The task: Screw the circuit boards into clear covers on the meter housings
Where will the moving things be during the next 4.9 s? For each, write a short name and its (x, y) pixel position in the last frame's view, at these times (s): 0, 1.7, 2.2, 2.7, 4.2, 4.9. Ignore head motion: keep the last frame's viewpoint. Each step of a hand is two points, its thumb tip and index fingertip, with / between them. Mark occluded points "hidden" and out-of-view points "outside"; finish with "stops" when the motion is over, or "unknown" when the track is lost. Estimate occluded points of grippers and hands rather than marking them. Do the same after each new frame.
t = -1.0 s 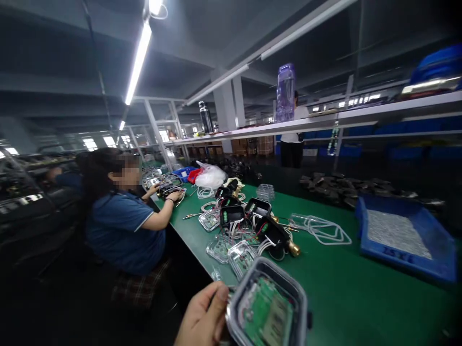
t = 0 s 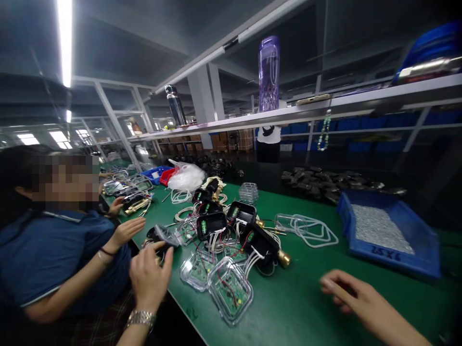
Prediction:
black meter housing with brass pipe: (261, 246) (294, 278) (290, 278) stops
clear cover with circuit board: (230, 289) hidden hidden outside outside outside
white rubber gasket ring: hidden hidden (309, 229) (347, 311) (280, 328) (295, 304)
right hand: (323, 280)/(321, 289) (305, 267)/(311, 270) (309, 241)/(316, 242) (368, 331)/(372, 333) outside (317, 301)/(314, 303)

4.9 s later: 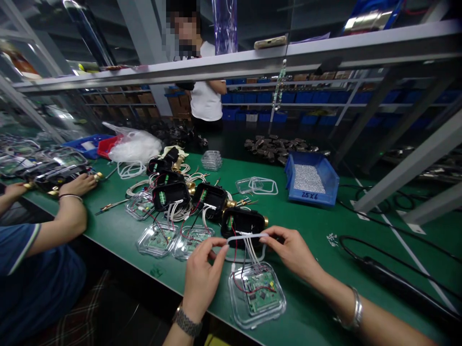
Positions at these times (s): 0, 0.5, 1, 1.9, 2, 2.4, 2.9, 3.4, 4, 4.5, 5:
black meter housing with brass pipe: (243, 225) (243, 225) (243, 225) (243, 225) (243, 225) (242, 227) (243, 226) (244, 225) (243, 226) (267, 239) (269, 238)
clear cover with circuit board: (257, 293) (257, 293) (257, 293) (257, 293) (257, 293) (257, 293) (257, 293) (257, 293) (257, 293) (257, 293) (299, 318)
white rubber gasket ring: (244, 244) (241, 236) (240, 227) (242, 228) (241, 227) (242, 228) (243, 227) (244, 226) (243, 227) (268, 240) (271, 238)
left hand: (226, 248)/(226, 243) (227, 227)/(226, 220) (229, 212)/(226, 209) (237, 210)/(234, 207) (231, 209)/(233, 206) (225, 216)/(231, 206) (229, 240)/(228, 207) (241, 242)/(226, 206) (241, 242)/(226, 207) (265, 269)/(249, 223) outside
right hand: (260, 237)/(259, 240) (257, 229)/(258, 224) (259, 216)/(259, 221) (244, 212)/(248, 212) (249, 213)/(250, 213) (262, 218)/(257, 214) (260, 250)/(258, 210) (254, 247)/(256, 211) (259, 221)/(253, 220) (280, 216)/(270, 222) (330, 260)/(318, 254)

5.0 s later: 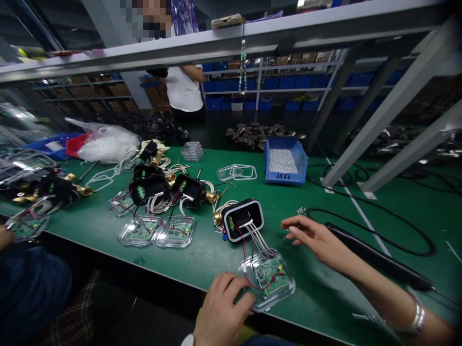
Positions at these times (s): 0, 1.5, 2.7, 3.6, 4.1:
clear cover with circuit board: (268, 279) (280, 236) (274, 233) (248, 212) (244, 224)
white rubber gasket ring: (243, 220) (243, 220) (248, 213) (232, 218) (237, 227)
left hand: (256, 306)/(255, 302) (260, 237)/(275, 233) (251, 209)/(250, 213) (246, 216)/(241, 215) (242, 220)/(222, 204)
right hand: (288, 227)/(283, 225) (274, 244)/(299, 211) (271, 247)/(279, 206) (254, 221)/(240, 191) (254, 226)/(238, 218)

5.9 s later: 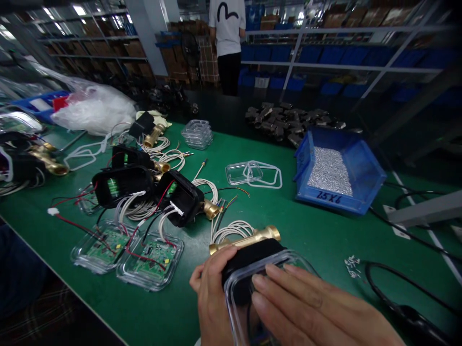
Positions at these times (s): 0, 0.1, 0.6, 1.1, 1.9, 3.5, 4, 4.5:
black meter housing with brass pipe: (253, 269) (251, 263) (236, 250) (236, 252) (237, 246) (235, 243) (236, 240) (224, 321)
clear cover with circuit board: hidden (267, 295) (235, 234) (238, 233) (235, 224) (240, 230) (242, 231) (234, 309)
left hand: (243, 275)/(234, 253) (250, 271)/(231, 246) (241, 249)/(226, 214) (227, 222)/(229, 212) (223, 220)/(226, 211) (242, 271)/(221, 215) (245, 273)/(223, 215) (199, 300)/(215, 253)

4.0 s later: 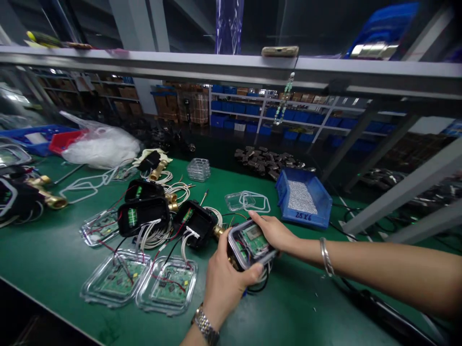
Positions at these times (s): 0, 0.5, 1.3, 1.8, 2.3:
black meter housing with brass pipe: (249, 250) (254, 303) (293, 316) (293, 333) (293, 342)
clear cover with circuit board: (253, 242) (259, 292) (311, 325) (310, 343) outside
left hand: (263, 266)/(238, 230) (243, 278)/(238, 258) outside/(262, 277) outside/(278, 291) (294, 344)/(277, 298)

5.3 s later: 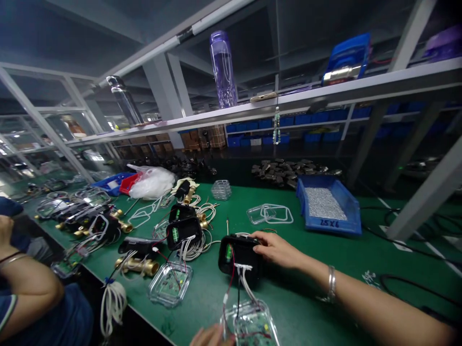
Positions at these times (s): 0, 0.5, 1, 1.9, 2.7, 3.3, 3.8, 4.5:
black meter housing with brass pipe: (240, 257) (254, 272) (254, 272) (254, 272) (254, 272) (254, 272) (254, 272) (281, 304)
clear cover with circuit board: hidden outside (269, 338) outside outside stops
white rubber gasket ring: (275, 213) (278, 214) (297, 228) outside outside (295, 325) (290, 315) (286, 314)
right hand: (255, 250)/(248, 246) (279, 228)/(281, 222) (296, 220)/(299, 222) outside outside/(328, 336) (296, 282)/(297, 282) (291, 272)/(293, 275) (285, 280)/(282, 268)

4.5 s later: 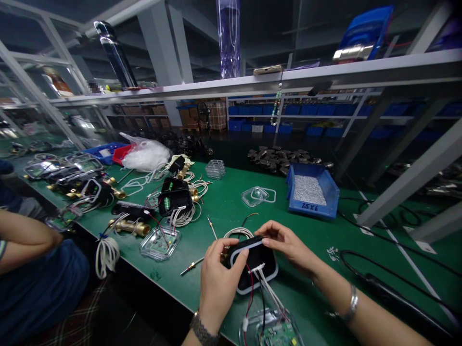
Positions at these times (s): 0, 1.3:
left hand: (243, 250)/(237, 244) (246, 288)/(230, 249)
right hand: (259, 243)/(259, 236) (288, 284)/(265, 240)

